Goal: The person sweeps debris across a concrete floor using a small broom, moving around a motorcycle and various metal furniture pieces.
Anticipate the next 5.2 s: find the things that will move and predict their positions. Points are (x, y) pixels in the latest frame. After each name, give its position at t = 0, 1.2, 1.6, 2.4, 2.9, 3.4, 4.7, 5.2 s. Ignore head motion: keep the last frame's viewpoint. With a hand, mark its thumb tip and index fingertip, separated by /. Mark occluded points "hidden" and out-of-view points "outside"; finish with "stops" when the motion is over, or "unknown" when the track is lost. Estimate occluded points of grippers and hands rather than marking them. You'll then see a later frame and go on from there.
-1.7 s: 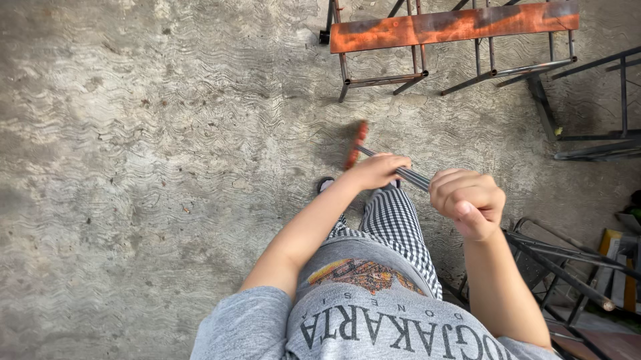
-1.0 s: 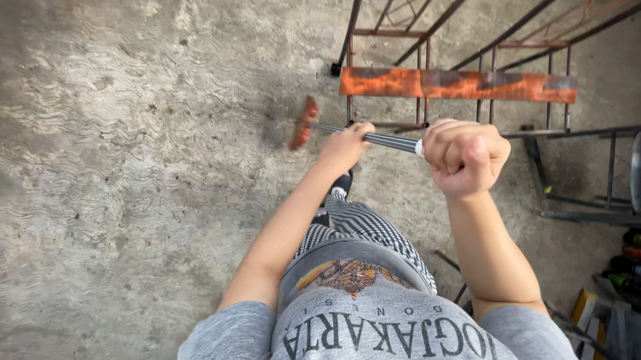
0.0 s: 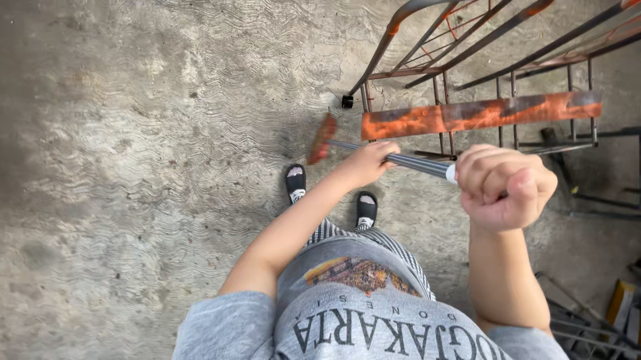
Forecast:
small red broom with striped handle: (395, 158) (330, 146) (276, 133) (292, 125) (311, 24) outside outside outside
small black plastic cylinder: (348, 101) (348, 101) (228, 25) (167, 24) (167, 24) (167, 24) (167, 24) hidden
left hand: (394, 165)/(393, 156) (349, 159)/(353, 153) (285, 142)/(290, 135) (302, 137)/(304, 133) (318, 59)/(323, 44) (356, 37)/(362, 29) outside outside
right hand: (518, 173)/(490, 203) (287, 161)/(308, 178) (266, 161)/(290, 178) (297, 136)/(309, 161) outside/(399, 27) outside outside outside

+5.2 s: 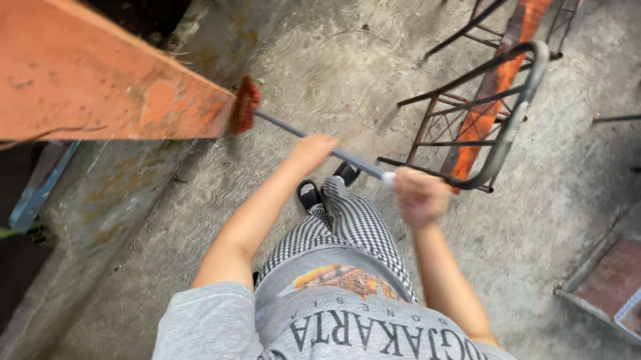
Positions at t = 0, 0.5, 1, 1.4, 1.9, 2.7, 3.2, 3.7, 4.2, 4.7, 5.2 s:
small red broom with striped handle: (339, 154) (431, 141) (364, 84) (437, 65) (375, 21) outside (477, 12) outside outside outside outside
left hand: (326, 150)/(334, 148) (410, 148)/(418, 147) (345, 90)/(350, 89) (414, 90)/(423, 89) (360, 43)/(365, 50) (374, 3)/(379, 8) (432, 63)/(443, 63) outside outside outside (406, 13)/(407, 25)
right hand: (434, 180)/(419, 203) (585, 187)/(539, 208) (461, 95)/(434, 126) (577, 92)/(514, 126) (416, 21)/(385, 48) outside/(407, 1) outside/(560, 22) outside outside outside outside

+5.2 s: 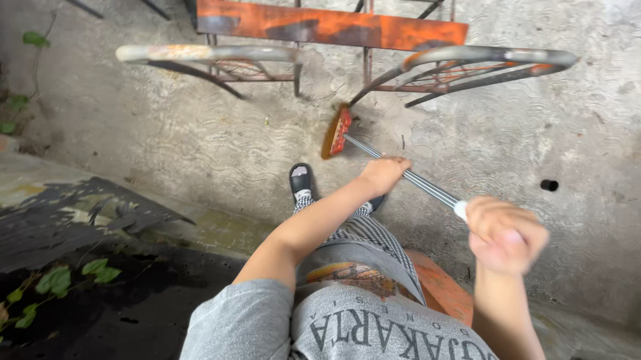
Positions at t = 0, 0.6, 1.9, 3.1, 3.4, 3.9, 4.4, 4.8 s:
small red broom with striped handle: (410, 175) (363, 180) (571, 224) (485, 214) (370, 187) (563, 202) (519, 182) (624, 176)
left hand: (398, 173)/(408, 168) (340, 175)/(351, 170) (520, 215)/(530, 212) (442, 205)/(449, 200) (346, 181)/(350, 177) (508, 201)/(517, 195) (471, 182)/(473, 171) (558, 174)/(565, 168)
right hand: (505, 227)/(497, 241) (434, 214)/(428, 234) outside outside/(637, 299) (443, 203)/(440, 222) outside outside outside

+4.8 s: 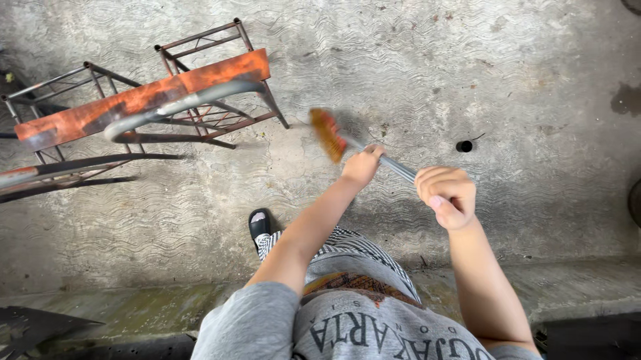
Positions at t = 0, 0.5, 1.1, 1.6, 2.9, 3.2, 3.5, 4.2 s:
small red broom with striped handle: (386, 161) (389, 172) (424, 99) (415, 79) (434, 179) (466, 270) (455, 269) (489, 198)
left hand: (377, 163)/(382, 155) (373, 176)/(375, 165) (404, 112)/(410, 103) (393, 98)/(400, 96) (403, 176)/(412, 177) (416, 270)/(425, 268) (415, 267)/(422, 271) (437, 201)/(441, 206)
right hand: (433, 200)/(442, 208) (500, 180)/(488, 199) (571, 130)/(532, 156) (492, 75)/(465, 109) (474, 269)/(434, 268) outside (521, 287)/(494, 295) (593, 219)/(536, 223)

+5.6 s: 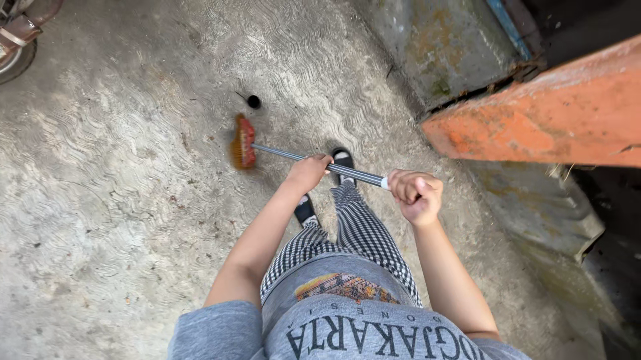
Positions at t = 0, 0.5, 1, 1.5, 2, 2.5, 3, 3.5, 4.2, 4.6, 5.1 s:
small red broom with striped handle: (334, 168) (449, 69) (341, 83) (438, 5) (342, 35) outside outside outside outside outside outside
small black plastic cylinder: (253, 101) (253, 101) (247, 34) (97, 122) stops
left hand: (329, 169)/(332, 160) (446, 93)/(448, 85) (330, 104)/(333, 99) (426, 44)/(429, 33) (339, 70)/(343, 61) (308, 30)/(307, 25) outside outside outside outside outside
right hand: (424, 181)/(418, 203) (610, 36)/(582, 88) (414, 45)/(420, 75) outside outside/(414, 11) outside outside outside outside outside outside

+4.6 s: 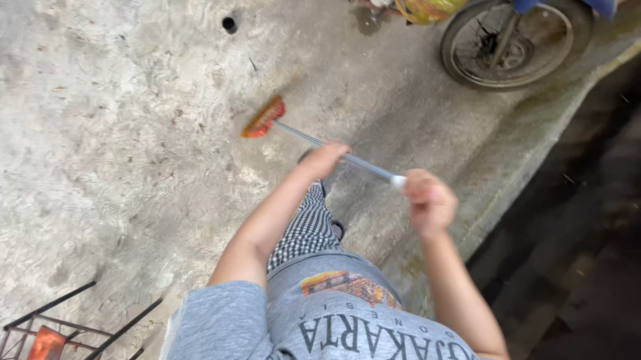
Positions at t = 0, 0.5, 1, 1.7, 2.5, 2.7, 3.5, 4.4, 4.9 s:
small red broom with striped handle: (349, 157) (392, 117) (327, 59) outside outside outside outside outside outside
left hand: (339, 161)/(348, 152) (391, 139)/(398, 134) (318, 79)/(327, 73) (415, 37)/(419, 29) outside outside outside outside (302, 32)/(297, 34)
right hand: (437, 192)/(423, 205) (448, 91)/(429, 121) (402, 49)/(393, 75) outside outside outside outside outside outside

